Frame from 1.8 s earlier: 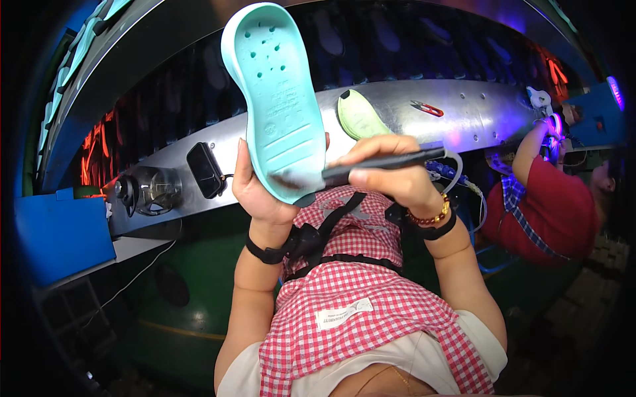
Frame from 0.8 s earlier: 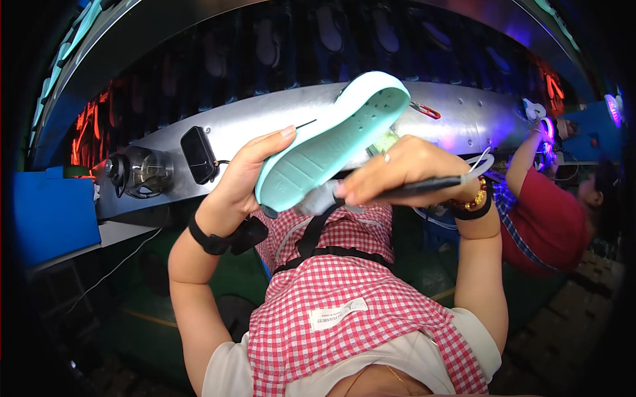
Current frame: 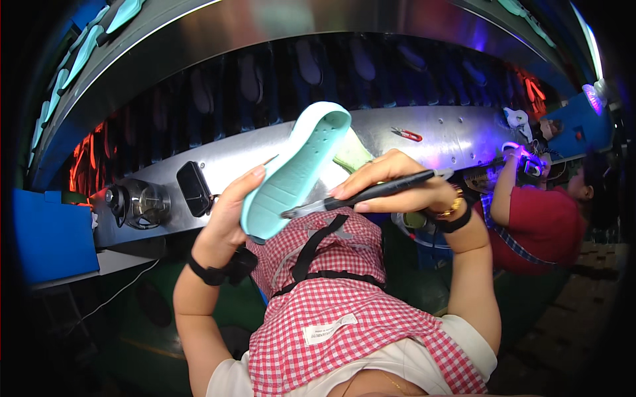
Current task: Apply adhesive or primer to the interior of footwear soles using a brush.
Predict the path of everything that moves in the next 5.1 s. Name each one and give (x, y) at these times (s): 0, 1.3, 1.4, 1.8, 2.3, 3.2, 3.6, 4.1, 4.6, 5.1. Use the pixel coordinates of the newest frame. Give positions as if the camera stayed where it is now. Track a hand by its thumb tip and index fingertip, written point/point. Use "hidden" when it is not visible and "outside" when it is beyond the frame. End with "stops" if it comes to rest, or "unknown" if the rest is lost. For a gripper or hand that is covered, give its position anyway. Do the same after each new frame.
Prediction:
black glue brush with tube: (353, 197) (313, 148) (307, 154) (295, 203) (353, 120) (407, 136) (412, 154) (401, 142) (396, 153) (334, 142)
turquoise shoe sole: (296, 169) (288, 156) (289, 157) (281, 145) (288, 143) (116, 9) stops
turquoise shoe sole: hidden hidden hidden hidden hidden outside outside outside (312, 161) (310, 185)
left hand: (263, 169)/(285, 159) (270, 165)/(284, 148) (272, 163)/(284, 146) (255, 156)/(273, 145) (248, 156)/(281, 144) outside outside (204, 25)/(199, 14) (258, 159)/(308, 146) (261, 168)/(313, 153)
right hand: (361, 211)/(343, 196) (304, 157)/(308, 135) (298, 167)/(304, 141) (295, 215)/(289, 192) (350, 120)/(339, 108) (420, 138)/(404, 127) (410, 159)/(412, 145) (398, 142)/(396, 131) (395, 155)/(391, 144) (329, 147)/(322, 136)

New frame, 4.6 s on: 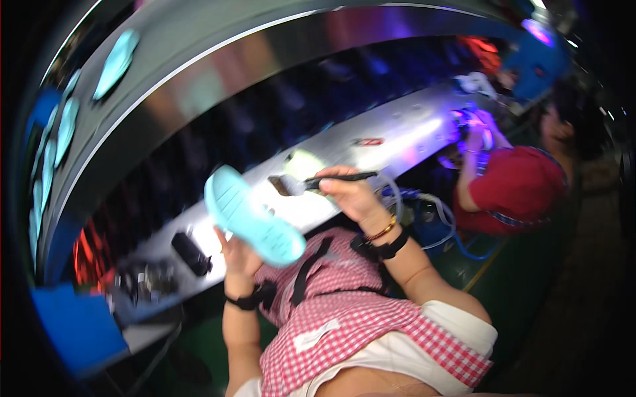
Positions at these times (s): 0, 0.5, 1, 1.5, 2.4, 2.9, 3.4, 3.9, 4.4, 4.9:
black glue brush with tube: (324, 182) (264, 195) (268, 208) (285, 245) (283, 223) (305, 206) (292, 240) (322, 245) (348, 250) (347, 243)
turquoise shoe sole: (252, 216) (259, 236) (245, 234) (216, 237) (194, 232) (225, 224) (223, 203) (279, 201) (295, 230) (273, 229)
left hand: (211, 228)/(249, 202) (218, 233)/(254, 207) (203, 237)/(235, 206) (183, 252)/(207, 210) (158, 258)/(192, 204) (187, 235)/(209, 193) (211, 237)/(238, 208) (240, 222)/(269, 207) (262, 235)/(280, 231) (219, 239)/(246, 230)
right hand: (324, 184)/(318, 175) (261, 200)/(254, 192) (265, 219)/(256, 211) (281, 256)/(266, 248) (287, 231)/(278, 221) (309, 207)/(303, 195) (288, 249)/(280, 238) (315, 259)/(303, 251) (341, 262)/(329, 260) (344, 254)/(333, 250)

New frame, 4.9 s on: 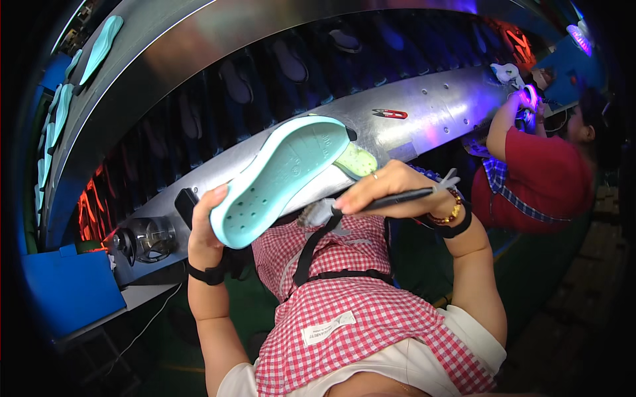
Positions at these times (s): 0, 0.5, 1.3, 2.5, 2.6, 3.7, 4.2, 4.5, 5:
black glue brush with tube: (368, 203) (335, 176) (335, 211) (318, 188) (319, 188) (320, 192) (312, 193) (310, 204) (311, 200)
turquoise shoe sole: (281, 179) (288, 186) (230, 181) (228, 191) (229, 191) (231, 188) (233, 158) (241, 145) (248, 148)
left hand: (217, 187)/(251, 180) (232, 167)/(281, 144) (162, 200)/(204, 135) (170, 200)/(210, 150) (170, 201)/(211, 151) (177, 206)/(210, 159) (219, 202)/(232, 162) (215, 190)/(239, 150) (211, 185)/(238, 151)
right hand: (363, 216)/(351, 209) (326, 187)/(319, 172) (325, 229)/(315, 219) (304, 205)/(300, 195) (306, 203)/(301, 194) (316, 198)/(309, 190) (310, 197)/(302, 188) (309, 213)/(299, 201) (311, 211)/(298, 200)

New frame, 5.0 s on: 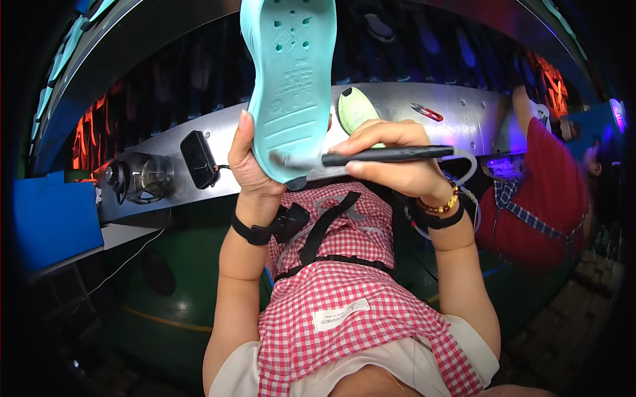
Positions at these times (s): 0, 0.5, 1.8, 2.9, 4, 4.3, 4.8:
black glue brush with tube: (358, 157) (371, 194) (382, 114) (413, 141) (396, 129) (349, 110) (365, 148)
turquoise shoe sole: (291, 87) (340, 125) (315, 128) outside outside hidden hidden
turquoise shoe sole: outside outside outside outside (299, 139) (315, 160) (292, 149)
left hand: (240, 111)/(281, 86) (300, 114)/(332, 114) (286, 136)/(312, 125) outside (252, 134)/(306, 123) (263, 141)/(322, 124) (232, 134)/(292, 107)
right hand: (352, 170)/(343, 152) (372, 202)/(360, 194) (379, 118)/(375, 104) (414, 143)/(409, 135) (399, 129)/(394, 118) (339, 114)/(334, 105) (351, 162)/(342, 146)

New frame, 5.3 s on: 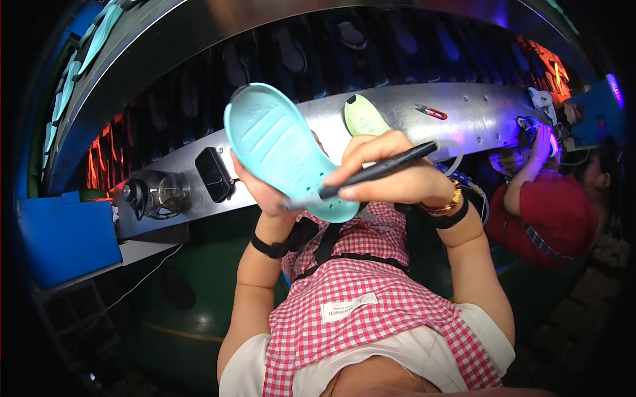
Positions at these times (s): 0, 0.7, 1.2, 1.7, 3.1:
black glue brush with tube: (360, 177) (362, 164) (363, 205) (379, 198) (360, 174)
turquoise shoe sole: (286, 152) (251, 140) (322, 122) (327, 171) (264, 155)
left hand: (230, 152)/(285, 119) (188, 169)/(243, 102) (265, 142)/(306, 130) (276, 161)/(307, 164) (193, 169)/(246, 115)
right hand: (347, 194)/(334, 181) (359, 169)/(348, 157) (357, 213)/(342, 200) (384, 212)/(369, 204) (352, 191)/(340, 175)

